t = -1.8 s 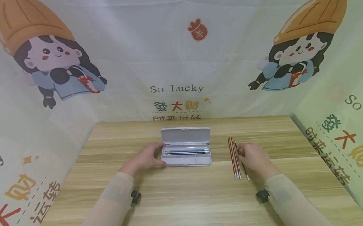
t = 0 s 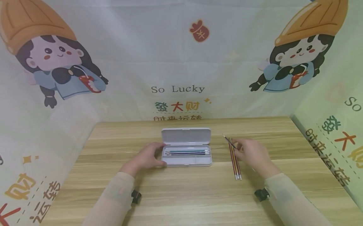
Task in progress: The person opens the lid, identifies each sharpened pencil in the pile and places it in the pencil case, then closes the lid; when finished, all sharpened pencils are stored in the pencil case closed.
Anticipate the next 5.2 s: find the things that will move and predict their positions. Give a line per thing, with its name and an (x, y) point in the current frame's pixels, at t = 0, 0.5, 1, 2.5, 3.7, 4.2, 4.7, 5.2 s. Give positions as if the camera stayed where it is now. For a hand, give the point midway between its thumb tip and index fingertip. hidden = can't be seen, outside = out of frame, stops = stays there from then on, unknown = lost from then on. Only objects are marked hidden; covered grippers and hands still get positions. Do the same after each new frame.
dark sharpened pencil: (236, 148) (227, 149) (216, 149) (185, 151) (188, 152) stops
right hand: (226, 144) (217, 146) (203, 146) (179, 147) (193, 131) (199, 124) (200, 130) (200, 132)

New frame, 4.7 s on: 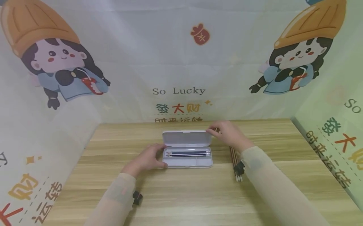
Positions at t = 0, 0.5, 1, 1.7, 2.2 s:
white pencil case with hinged lid: (187, 138) (187, 140) (186, 143) (186, 149) (187, 153)
right hand: (201, 131) (201, 133) (201, 136) (201, 145) (200, 151)

